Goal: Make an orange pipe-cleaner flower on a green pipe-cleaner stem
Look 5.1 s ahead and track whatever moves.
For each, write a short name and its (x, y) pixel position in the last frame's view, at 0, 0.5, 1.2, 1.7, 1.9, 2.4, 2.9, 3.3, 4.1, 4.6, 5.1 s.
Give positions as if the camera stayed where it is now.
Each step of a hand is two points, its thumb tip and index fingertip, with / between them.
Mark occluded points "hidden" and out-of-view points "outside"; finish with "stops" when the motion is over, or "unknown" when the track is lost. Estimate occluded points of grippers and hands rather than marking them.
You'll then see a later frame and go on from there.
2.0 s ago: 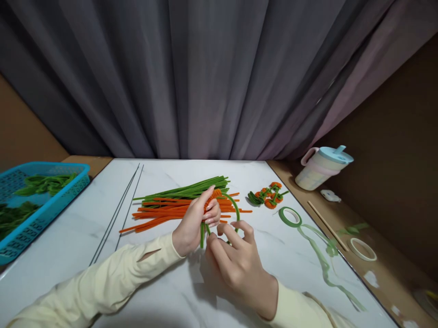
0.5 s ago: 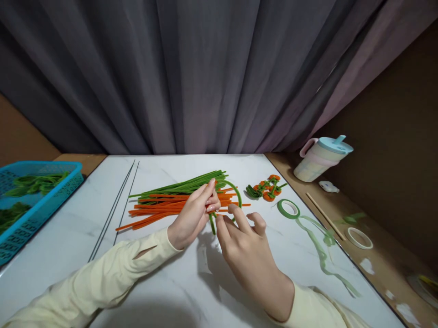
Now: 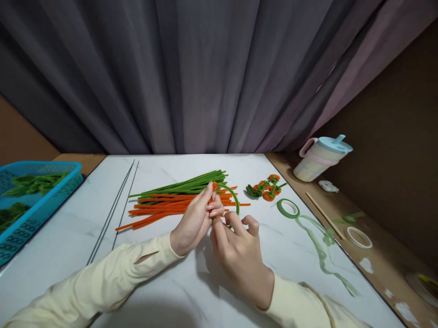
orange pipe-cleaner flower on green stem: (215, 188) (215, 187) (216, 187) (214, 187) (212, 187) (209, 183) (214, 187) (211, 185) (213, 188) (212, 197) (216, 192)
left hand: (215, 180)/(213, 200) (213, 177)/(215, 198) (216, 181)/(218, 195) (212, 177)/(215, 197) (210, 177)/(214, 194) (209, 173)/(213, 190) (212, 179)/(214, 196) (209, 177)/(214, 192) (211, 172)/(219, 184) (212, 173)/(212, 189) (218, 176)/(227, 186)
right hand: (219, 227)/(215, 231) (221, 226)/(216, 233) (224, 225)/(215, 222) (219, 223)/(214, 219) (220, 220)/(216, 213) (223, 209)/(217, 205) (222, 213)/(215, 212) (230, 206)/(219, 208) (228, 209)/(217, 213) (228, 212)/(216, 215) (233, 210)/(223, 216)

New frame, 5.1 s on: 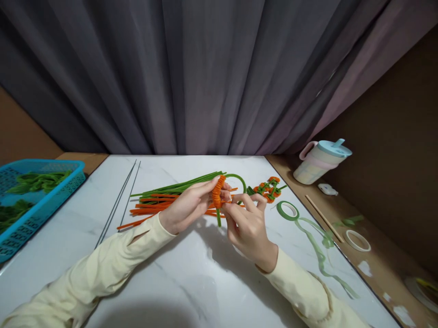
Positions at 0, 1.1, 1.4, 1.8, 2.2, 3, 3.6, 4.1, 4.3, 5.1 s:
orange pipe-cleaner flower on green stem: (217, 192) (218, 194) (218, 190) (219, 193) (219, 192) (227, 196) (226, 192) (225, 202) (229, 201) (243, 190)
left hand: (219, 177)/(229, 186) (225, 189)/(226, 194) (220, 184)/(223, 188) (225, 183)/(223, 195) (225, 181)/(224, 194) (233, 191)/(228, 203) (231, 194)/(229, 203) (233, 198)/(224, 212) (234, 209)/(231, 217) (226, 195)/(220, 213)
right hand: (234, 210)/(224, 216) (233, 210)/(222, 213) (228, 206)/(222, 208) (223, 210)/(219, 214) (229, 210)/(228, 216) (239, 203)/(231, 212) (239, 201)/(240, 198) (241, 202)/(245, 214) (242, 206)/(244, 210) (256, 193)/(260, 202)

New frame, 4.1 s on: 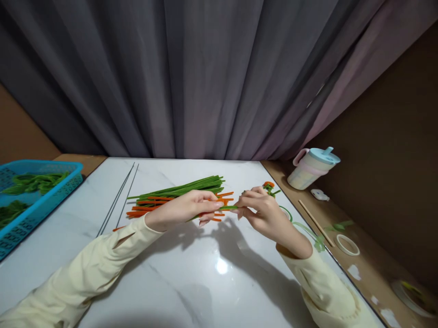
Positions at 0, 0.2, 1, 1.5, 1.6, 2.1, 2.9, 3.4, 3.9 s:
orange pipe-cleaner flower on green stem: (219, 205) (223, 204) (236, 194) (227, 205) (222, 202) (213, 195) (223, 235) (220, 233) (218, 242)
left hand: (227, 202)/(218, 214) (227, 212)/(224, 220) (219, 198)/(214, 216) (217, 203)/(203, 213) (211, 196)/(194, 206) (201, 192)/(185, 201) (225, 236)/(231, 229) (221, 234)/(223, 234) (218, 246)/(223, 243)
right hand: (234, 206)/(238, 217) (235, 210)/(237, 213) (248, 197)/(251, 206) (248, 202)/(254, 214) (254, 201)/(260, 212) (268, 199)/(273, 209) (244, 208)/(248, 213) (252, 235)/(251, 242) (258, 236)/(257, 243)

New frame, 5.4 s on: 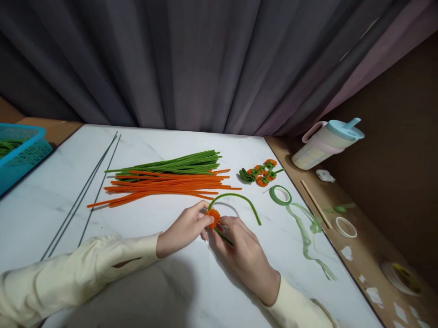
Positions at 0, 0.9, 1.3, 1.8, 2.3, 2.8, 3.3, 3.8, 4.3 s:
orange pipe-cleaner flower on green stem: (214, 218) (214, 218) (219, 239) (218, 232) (218, 229) stops
left hand: (215, 217)/(215, 219) (214, 219)/(216, 219) (209, 238)/(211, 242) (200, 233)/(199, 239) (204, 227)/(215, 231) (216, 229)/(222, 222) (219, 226)/(222, 228) (219, 225)/(221, 228) (220, 229)/(219, 233)
right hand: (218, 233)/(215, 229) (224, 232)/(217, 226) (232, 231)/(226, 217) (237, 234)/(229, 220) (240, 236)/(234, 223) (241, 237)/(228, 228) (238, 230)/(224, 226) (227, 232)/(224, 224) (227, 231)/(223, 228)

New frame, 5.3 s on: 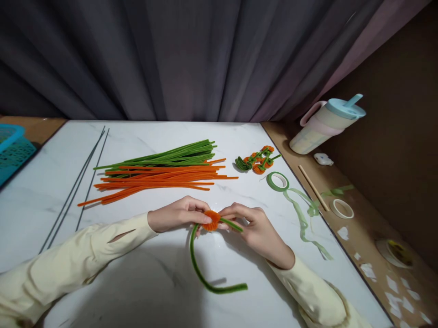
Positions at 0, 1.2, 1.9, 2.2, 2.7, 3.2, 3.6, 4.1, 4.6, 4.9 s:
orange pipe-cleaner flower on green stem: (211, 220) (212, 216) (210, 219) (208, 223) (211, 223) (207, 222) (214, 234) (212, 247) (200, 204) (196, 206)
left hand: (215, 221)/(212, 225) (218, 216)/(217, 219) (213, 222)/(213, 219) (209, 223)/(214, 227) (208, 219)/(213, 228) (207, 222)/(209, 229) (208, 231)/(217, 224) (199, 244)/(217, 231) (205, 207)/(202, 212) (200, 205)/(200, 207)
right hand: (219, 224)/(218, 221) (227, 233)/(221, 223) (226, 223)/(231, 238) (221, 230)/(224, 243) (225, 226)/(230, 243) (222, 226)/(227, 243) (213, 240)/(222, 263) (224, 256)/(243, 283) (224, 235)/(211, 214) (214, 232)/(205, 220)

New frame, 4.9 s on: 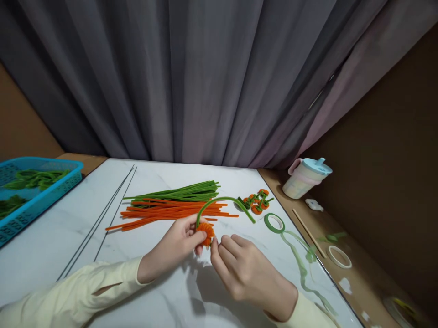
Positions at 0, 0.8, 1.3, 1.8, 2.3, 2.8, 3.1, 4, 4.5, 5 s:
left hand: (208, 233)/(208, 235) (215, 236)/(214, 240) (205, 230)/(199, 246) (205, 238)/(202, 245) (213, 237)/(211, 240) (204, 242)/(206, 243) (204, 240)/(205, 242) (205, 242)/(209, 236) (202, 227)/(205, 223) (199, 231)/(205, 232)
right hand: (218, 255)/(211, 246) (224, 242)/(218, 254) (229, 243)/(227, 261) (230, 245)/(222, 252) (222, 248)/(219, 261) (223, 253)/(218, 267) (224, 259)/(223, 273) (231, 239)/(221, 250) (211, 255)/(211, 226) (212, 240)/(207, 243)

